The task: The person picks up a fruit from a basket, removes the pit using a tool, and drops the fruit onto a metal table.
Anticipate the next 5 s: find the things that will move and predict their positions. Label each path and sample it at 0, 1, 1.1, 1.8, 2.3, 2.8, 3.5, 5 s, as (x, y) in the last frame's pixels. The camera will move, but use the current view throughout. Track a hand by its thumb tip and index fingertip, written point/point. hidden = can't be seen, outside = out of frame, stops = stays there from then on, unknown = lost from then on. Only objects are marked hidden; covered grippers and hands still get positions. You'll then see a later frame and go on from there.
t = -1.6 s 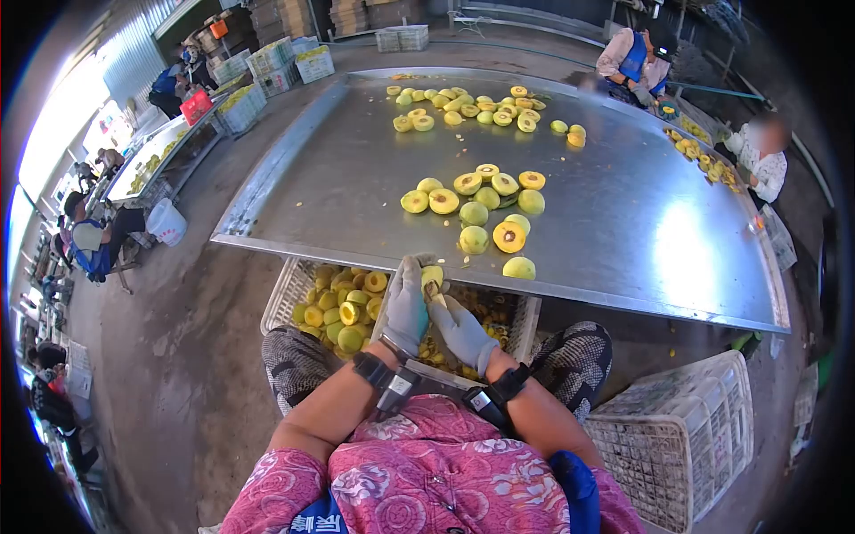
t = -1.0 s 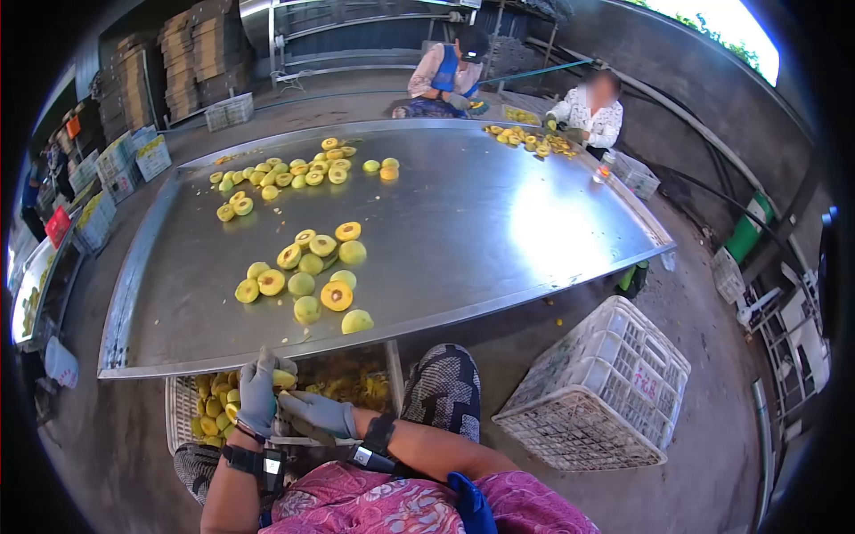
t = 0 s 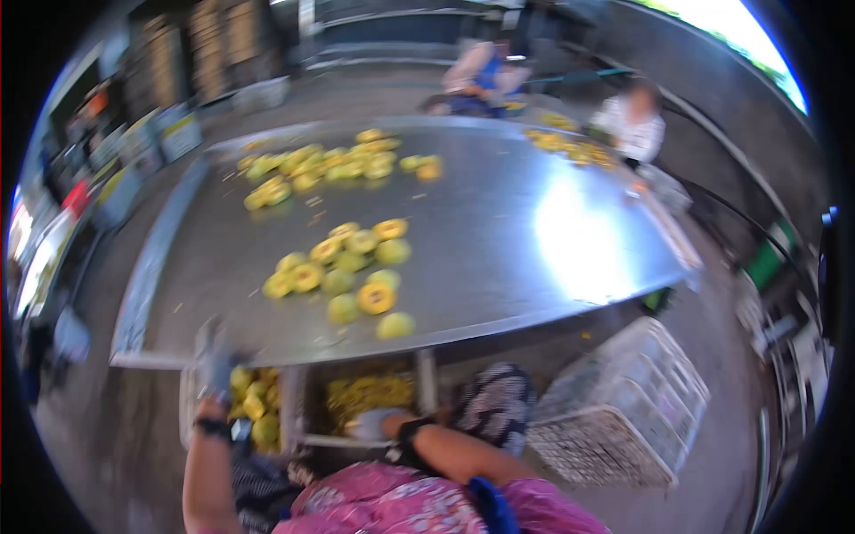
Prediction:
pitting tool with wooden handle: hidden (322, 366) (321, 366) (324, 388) (317, 418) (329, 381) (340, 359) (323, 405)
yellow-green peach half: (277, 286) (286, 339) (292, 349) (313, 375) (294, 386) hidden hidden hidden
yellow peach half: (305, 276) (305, 276) (305, 276) (305, 276) (305, 276) (307, 277) (304, 308) (321, 378)
left hand: (225, 333)/(220, 319) (267, 327)/(281, 316) (272, 335)/(289, 325) (287, 346)/(316, 357) (263, 358)/(294, 368) (295, 285)/(280, 272) (301, 300)/(306, 294) (294, 351)/(320, 361)
right hand: (351, 437)/(358, 433) (319, 378)/(322, 379) (318, 377)/(319, 375) (320, 396)/(321, 399) (321, 406)/(319, 431) (331, 374)/(327, 397) (340, 366)/(336, 377) (325, 391)/(324, 419)

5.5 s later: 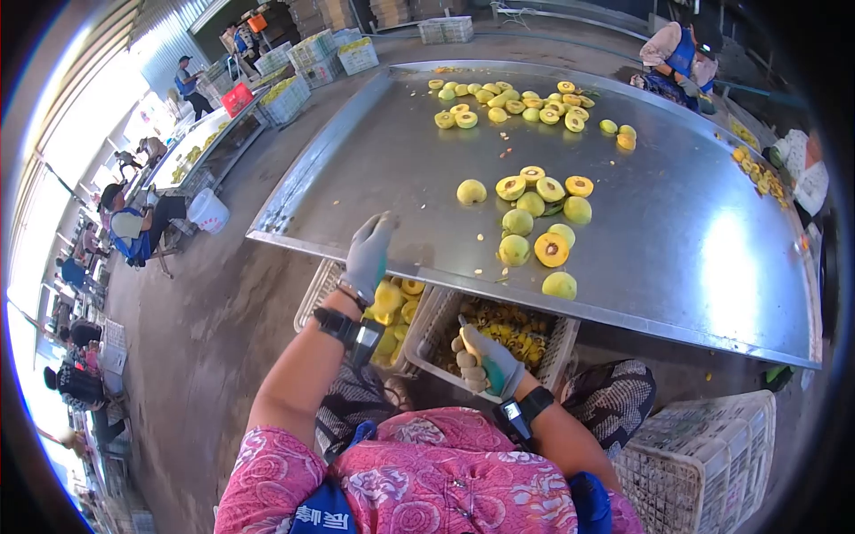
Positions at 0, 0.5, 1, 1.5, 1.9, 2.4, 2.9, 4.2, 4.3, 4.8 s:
pitting tool with wooden handle: (466, 332) (470, 315) (483, 301) (472, 298) (470, 307) (450, 343) (455, 342) (490, 306) (488, 306) (480, 309)
yellow-green peach half: (470, 192) (479, 194) (449, 242) (463, 285) (469, 289) (454, 313) hidden hidden hidden hidden
green peach half: (514, 250) (514, 250) (514, 250) (514, 250) (514, 250) (514, 250) (514, 250) (465, 280) (469, 285) (472, 293)
left hand: (392, 218)/(403, 222) (489, 211)/(477, 188) (434, 236)/(450, 224) (449, 276)/(465, 263) (449, 261)/(473, 266) (438, 276)/(463, 296) (345, 250)/(361, 247) (451, 266)/(467, 258) (453, 270)/(467, 262) (461, 280)/(480, 273)
right hand: (471, 325)/(455, 347) (474, 318)/(463, 337) (480, 308)/(470, 319) (472, 308)/(464, 304) (467, 314)/(455, 319) (459, 327)/(441, 356) (460, 329)/(446, 353) (489, 311)/(476, 323) (487, 310)/(473, 322) (478, 317)/(465, 322)

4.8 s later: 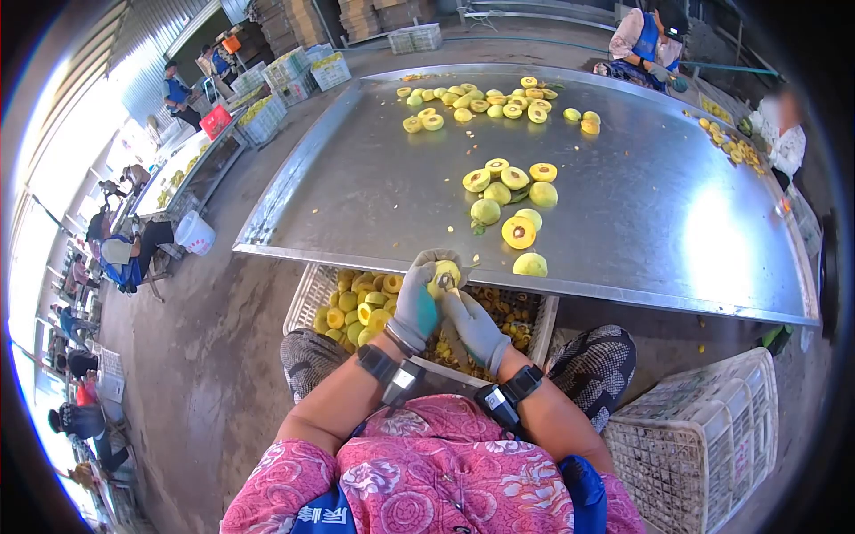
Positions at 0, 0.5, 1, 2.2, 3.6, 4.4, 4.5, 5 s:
pitting tool with wooden handle: (450, 290) (441, 298) (426, 326) (471, 348) (432, 313) (422, 306) (420, 307) (424, 317)
green peach half: (444, 278) (441, 283) (430, 299) hidden hidden hidden hidden hidden
orange-yellow peach half: (518, 232) (518, 232) (518, 232) (518, 232) (412, 273) (407, 290) (410, 291) (421, 301)
left hand: (429, 263)/(448, 256) (425, 251)/(447, 263) (420, 264)/(439, 292) (483, 233)/(474, 199) (406, 272)/(415, 253) (378, 277)/(406, 271) (379, 276)/(409, 271) (403, 272)/(431, 286)
right hand: (448, 297)/(438, 304) (440, 304)/(430, 320) (433, 311)/(422, 338) (467, 349)/(481, 346) (450, 298)/(420, 323) (415, 317)/(432, 311) (414, 319)/(431, 312) (417, 328)/(436, 317)

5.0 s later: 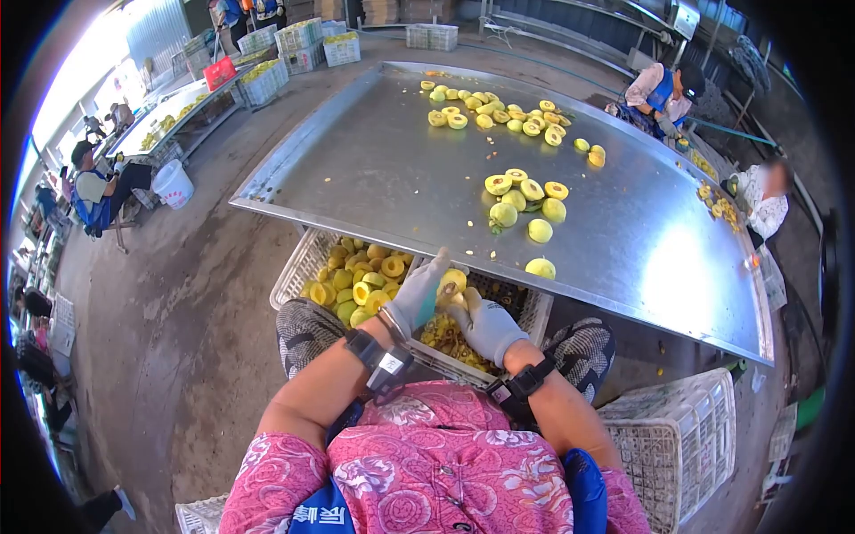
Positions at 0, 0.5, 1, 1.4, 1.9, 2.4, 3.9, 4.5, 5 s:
pitting tool with wooden handle: (457, 299) (449, 289) (446, 318) (463, 311) (481, 306) (497, 301) (475, 283) (464, 293) (461, 312)
orange-yellow peach half: (452, 284) (450, 271) (447, 292) (404, 259) hidden hidden hidden hidden hidden
yellow-green peach half: (540, 268) (540, 268) (540, 268) (540, 268) (543, 270) (491, 228) (470, 268) (466, 276) (419, 269)
left hand: (443, 253)/(463, 272) (425, 239)/(455, 255) (432, 249)/(453, 281) (384, 226)/(400, 233) (552, 279)/(556, 268) (498, 221)/(498, 213) (462, 235)/(478, 249) (462, 239)/(476, 260) (409, 233)/(427, 250)
right hand: (452, 309)/(465, 302) (448, 291)/(439, 309) (452, 301)/(438, 328) (470, 298)/(454, 319) (473, 309)/(469, 331) (497, 295)/(483, 313) (473, 286)/(456, 298) (466, 291)/(454, 313) (475, 296)/(460, 322)

